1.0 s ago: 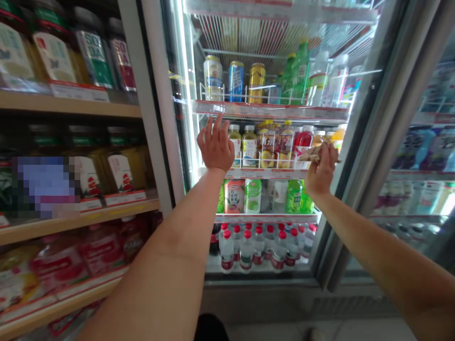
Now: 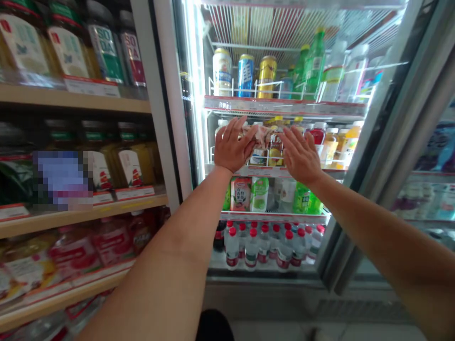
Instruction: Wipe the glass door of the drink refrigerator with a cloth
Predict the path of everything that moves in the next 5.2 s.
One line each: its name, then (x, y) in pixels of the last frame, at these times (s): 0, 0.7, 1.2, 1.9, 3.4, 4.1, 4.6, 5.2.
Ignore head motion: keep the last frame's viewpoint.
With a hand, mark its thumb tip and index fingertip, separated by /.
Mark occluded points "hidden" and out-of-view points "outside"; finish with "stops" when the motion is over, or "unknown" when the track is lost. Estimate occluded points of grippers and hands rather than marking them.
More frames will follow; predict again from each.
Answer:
beige cleaning cloth: (254, 135) (252, 185) (219, 198) (250, 150) (275, 152) (267, 156) (273, 141) (292, 119)
left hand: (253, 141)/(256, 126) (254, 195)/(258, 182) (220, 205)/(217, 191) (247, 164)/(256, 148) (266, 160)/(281, 152) (261, 161)/(274, 159) (261, 150)/(278, 143) (287, 130)/(290, 124)
right hand: (287, 152)/(277, 134) (299, 161)/(295, 141) stops

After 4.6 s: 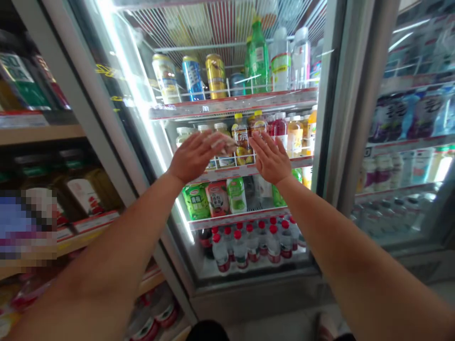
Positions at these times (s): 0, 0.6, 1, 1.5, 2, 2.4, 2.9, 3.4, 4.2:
beige cleaning cloth: (221, 144) (235, 118) (233, 129) (216, 131) (222, 142) (259, 110) (286, 124) (320, 129) (259, 165)
left hand: (213, 156)/(226, 145) (232, 131)/(235, 124) (225, 141)/(229, 132) (218, 139)/(216, 124) (202, 134)/(196, 115) (212, 134)/(210, 123) stops
right hand: (258, 157)/(248, 138) (259, 157)/(248, 139) (259, 157)/(249, 139) (227, 151)/(208, 132) (223, 147)/(214, 144) (256, 123)/(245, 111) (285, 132)/(279, 127) (315, 135)/(313, 127) (259, 173)/(254, 177)

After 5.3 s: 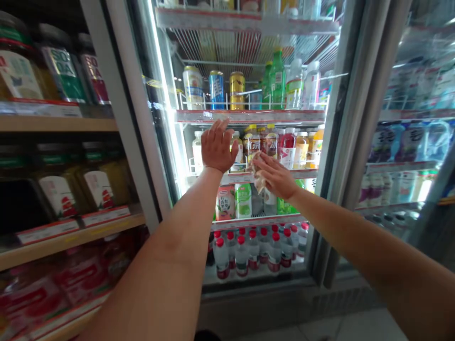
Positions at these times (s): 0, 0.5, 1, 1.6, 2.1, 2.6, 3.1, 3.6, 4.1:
beige cleaning cloth: (259, 171) (290, 156) (284, 162) (285, 167) (286, 170) (285, 169) (284, 167) (285, 181) (270, 176)
left hand: (237, 141)/(236, 133) (236, 141)/(234, 134) (235, 141)/(235, 133) (115, 205)/(103, 191) (39, 223)/(32, 213) (47, 223)/(39, 214) (150, 203)/(153, 191) (243, 173)/(245, 153) (244, 172)/(246, 153)
right hand: (262, 177)/(255, 178) (288, 165)/(285, 158) (282, 172)/(278, 166) (275, 173)/(279, 166) (276, 169)/(282, 169) (275, 172)/(280, 169) (275, 175)/(278, 167) (280, 187)/(278, 183) (272, 184)/(263, 172)

